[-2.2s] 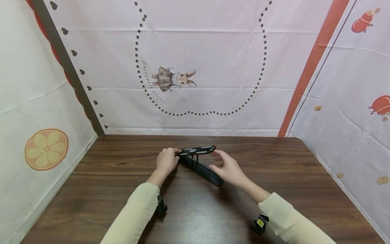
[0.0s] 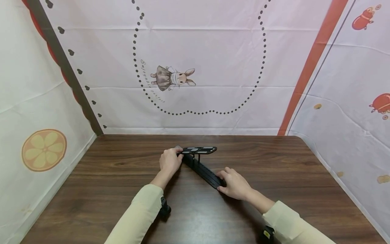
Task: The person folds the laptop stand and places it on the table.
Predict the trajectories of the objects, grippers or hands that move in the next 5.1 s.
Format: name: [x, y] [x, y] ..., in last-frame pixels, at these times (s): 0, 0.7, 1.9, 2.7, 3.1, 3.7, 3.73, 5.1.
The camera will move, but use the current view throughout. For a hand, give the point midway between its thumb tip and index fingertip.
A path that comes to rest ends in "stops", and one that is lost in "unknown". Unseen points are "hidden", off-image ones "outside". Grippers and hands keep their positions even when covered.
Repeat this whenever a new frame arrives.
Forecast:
left hand: [180, 152] [183, 150] [189, 149] [190, 149] [191, 149] [193, 148] stops
right hand: [215, 183] [215, 186] [213, 189] [209, 188] [207, 189] [204, 190] stops

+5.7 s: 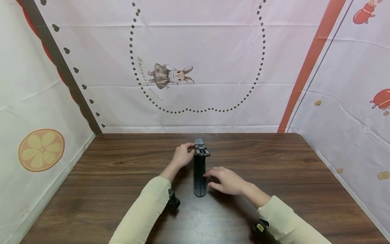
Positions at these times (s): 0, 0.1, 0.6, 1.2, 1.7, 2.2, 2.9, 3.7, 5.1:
left hand: [193, 146] [192, 147] [189, 151] [194, 156] [194, 157] [194, 157] [194, 155] [194, 153] [193, 152]
right hand: [204, 181] [205, 177] [209, 163] [204, 159] [203, 160] [202, 159] [202, 156] [203, 155] [204, 152]

